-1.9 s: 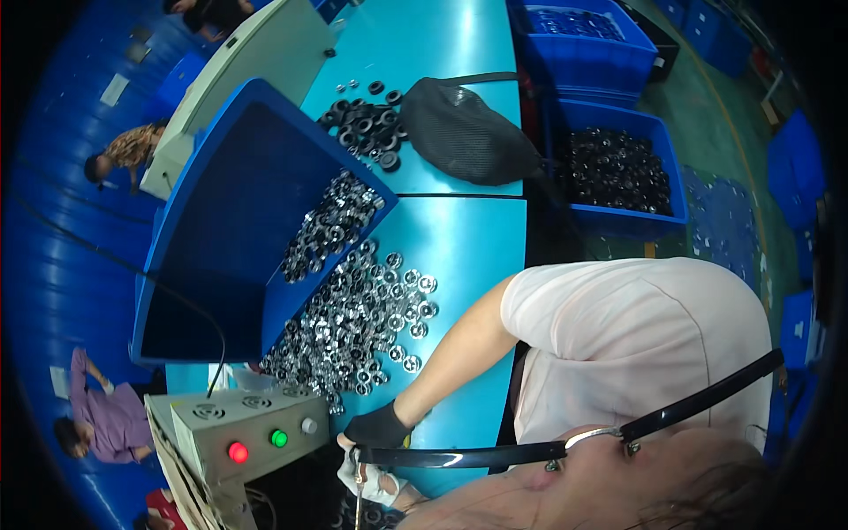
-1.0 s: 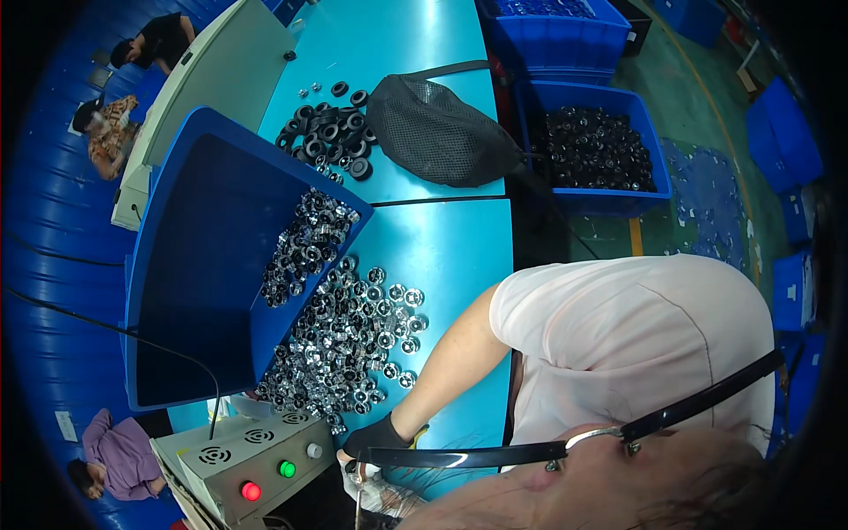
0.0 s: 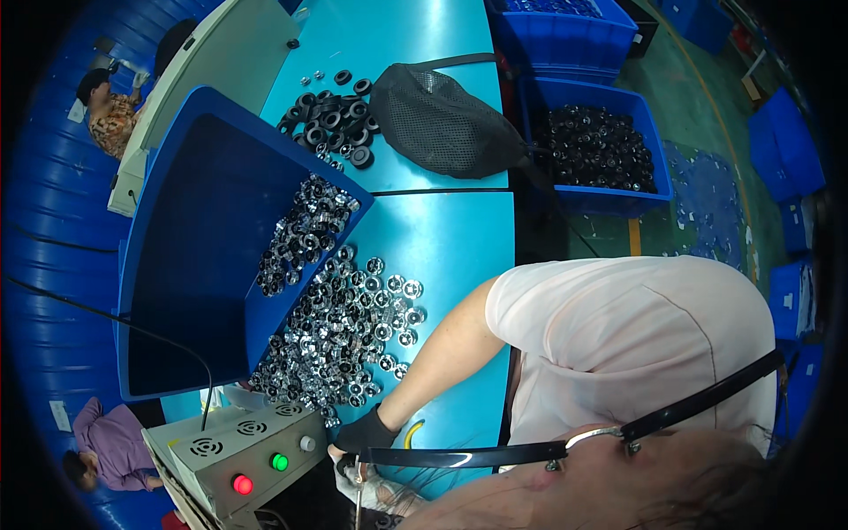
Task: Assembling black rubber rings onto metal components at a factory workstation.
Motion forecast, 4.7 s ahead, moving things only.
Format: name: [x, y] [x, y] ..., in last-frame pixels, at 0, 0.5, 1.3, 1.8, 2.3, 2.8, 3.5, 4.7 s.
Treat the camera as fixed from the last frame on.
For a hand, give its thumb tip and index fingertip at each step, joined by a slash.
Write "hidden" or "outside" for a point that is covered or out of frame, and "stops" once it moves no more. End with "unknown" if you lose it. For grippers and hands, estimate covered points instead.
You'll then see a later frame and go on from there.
left hand: [345, 460]/[345, 461] [348, 464]/[351, 467] [346, 464]/[337, 459] [355, 465]/[338, 458] [352, 470]/[346, 461] [342, 469]/[343, 454] [357, 450]/[347, 447] [353, 452]/[342, 442]
right hand: [365, 478]/[349, 467] [370, 476]/[349, 469] [359, 472]/[348, 467] [357, 464]/[350, 456] [369, 470]/[355, 461] [368, 461]/[346, 453] [368, 454]/[344, 453] [362, 449]/[339, 443]

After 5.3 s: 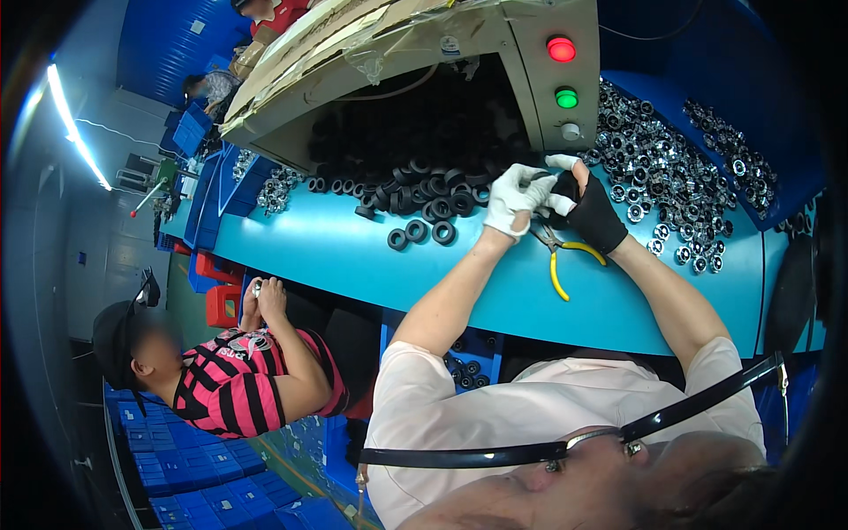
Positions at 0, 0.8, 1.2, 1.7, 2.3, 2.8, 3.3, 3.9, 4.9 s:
black rubber tire with chrome hub: [555, 180] [539, 173] [549, 180] [545, 180] [546, 181] [543, 176] [547, 173] [552, 177] hidden
left hand: [548, 177]/[543, 177] [528, 167]/[534, 166] [546, 182]/[541, 170] [548, 182]/[541, 176] [551, 182]/[542, 180] [522, 161]/[542, 177] [547, 194]/[526, 143] [538, 179]/[539, 159] [478, 159]/[463, 135]
right hand: [548, 199]/[550, 166] [548, 188]/[549, 163] [549, 198]/[549, 165] [550, 198]/[547, 165] [551, 201]/[549, 167] [551, 189]/[547, 162] [553, 189]/[556, 146] [545, 192]/[545, 158] [561, 182]/[561, 171]

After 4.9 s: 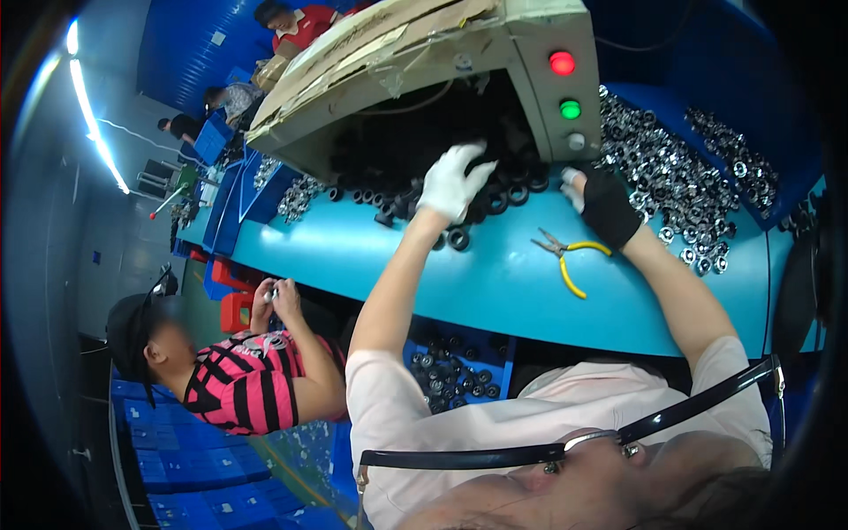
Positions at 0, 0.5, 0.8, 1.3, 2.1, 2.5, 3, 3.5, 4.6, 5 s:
black rubber ring: hidden hidden hidden [539, 167] [553, 180] [548, 177] [545, 178] [544, 180] [560, 190] [561, 192]
chrome wheel hub: hidden hidden hidden [570, 175] [571, 174] [577, 163] [577, 164] [564, 182] [563, 192] [562, 194]
left hand: [492, 169]/[478, 147] [513, 72]/[503, 53] [511, 71]/[499, 53] [528, 158]/[526, 151] [546, 182]/[544, 165] [534, 172]/[551, 170] [538, 176]/[544, 164] [549, 201]/[527, 147] [557, 188]/[555, 169] [565, 202]/[557, 173]
right hand: [570, 190]/[570, 180] [575, 201]/[556, 183] [573, 200]/[558, 181] [570, 186]/[567, 158] [571, 183]/[564, 170] [581, 168]/[574, 159] [574, 174]/[572, 161] [566, 194]/[558, 173] [564, 207]/[555, 185] [565, 209]/[563, 180]

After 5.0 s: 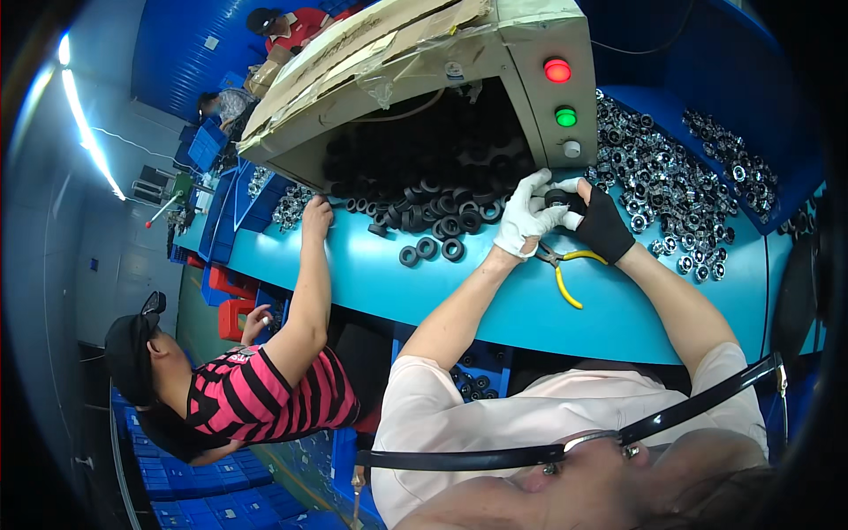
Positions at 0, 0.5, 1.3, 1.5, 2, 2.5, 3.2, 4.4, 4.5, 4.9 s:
left hand: [561, 210]/[552, 181] [562, 206]/[557, 199] [545, 190]/[551, 188] [549, 197]/[552, 193] [558, 192]/[555, 184] [548, 189]/[547, 192] [542, 189]/[551, 197] [535, 181]/[549, 193] [534, 181]/[548, 196] [525, 171]/[547, 183]
right hand: [560, 217]/[558, 188] [563, 218]/[564, 200] [554, 206]/[559, 199] [552, 212]/[558, 201] [559, 209]/[559, 187] [553, 207]/[551, 187] [549, 205]/[551, 191] [552, 209]/[548, 168] stops

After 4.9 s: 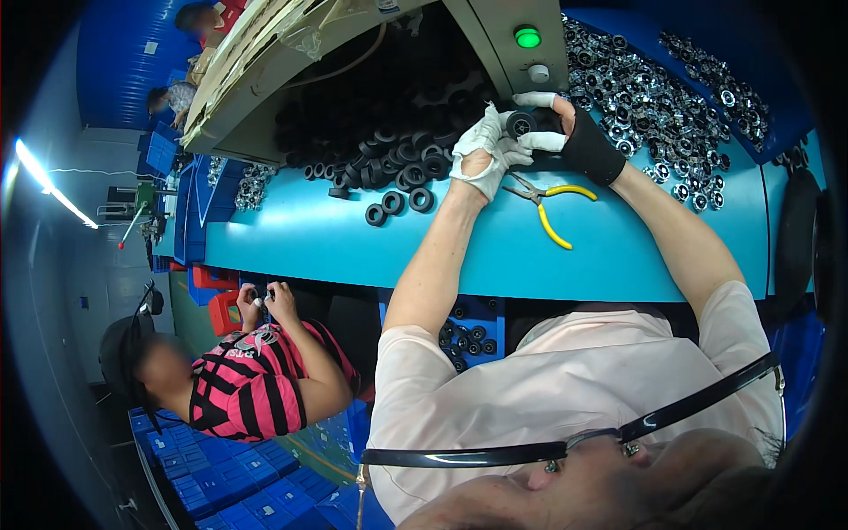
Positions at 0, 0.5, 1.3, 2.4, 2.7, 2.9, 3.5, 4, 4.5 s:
chrome wheel hub: hidden hidden hidden hidden [544, 92] [530, 114] stops
left hand: [490, 106]/[516, 116] [495, 117]/[505, 118] [401, 203]/[401, 199] [410, 79]/[407, 69] [493, 109]/[493, 103] [495, 119]/[494, 108] [510, 131]/[498, 105] stops
right hand: [528, 141]/[519, 101] [523, 153]/[515, 96] [590, 91]/[591, 87] [559, 96]/[554, 84] [554, 101]/[546, 73] [534, 129]/[527, 99] [537, 130]/[535, 103] [536, 131]/[532, 104] [533, 135]/[529, 108]

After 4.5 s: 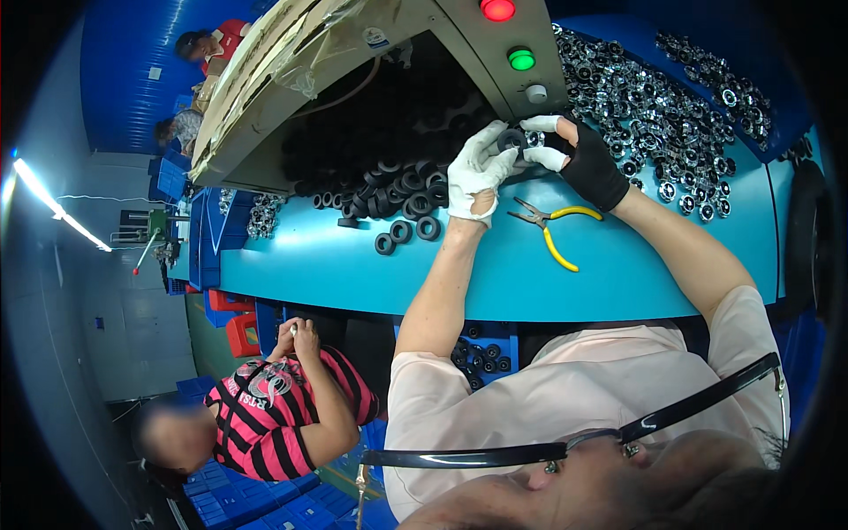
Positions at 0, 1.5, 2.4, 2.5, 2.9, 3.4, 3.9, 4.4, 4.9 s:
black rubber ring: [511, 140] [522, 148] [537, 153] [538, 155] [538, 160] [551, 155] [529, 147] [540, 149] [511, 144]
chrome wheel hub: [534, 139] [530, 147] hidden hidden hidden hidden hidden hidden [511, 144]
left hand: [513, 153]/[499, 126] [514, 153]/[509, 133] [528, 151]/[524, 137] [531, 152]/[526, 138] [544, 163]/[532, 155] [531, 154]/[532, 150] [526, 147]/[522, 141] [521, 145]/[522, 144] [482, 132]/[510, 137]
right hand: [534, 156]/[528, 128] [528, 160]/[521, 132] [541, 167]/[538, 149] [542, 168]/[538, 149] [548, 175]/[544, 154] [534, 172]/[545, 154] [534, 173]/[531, 152] [530, 166]/[529, 152] [527, 165]/[518, 142]

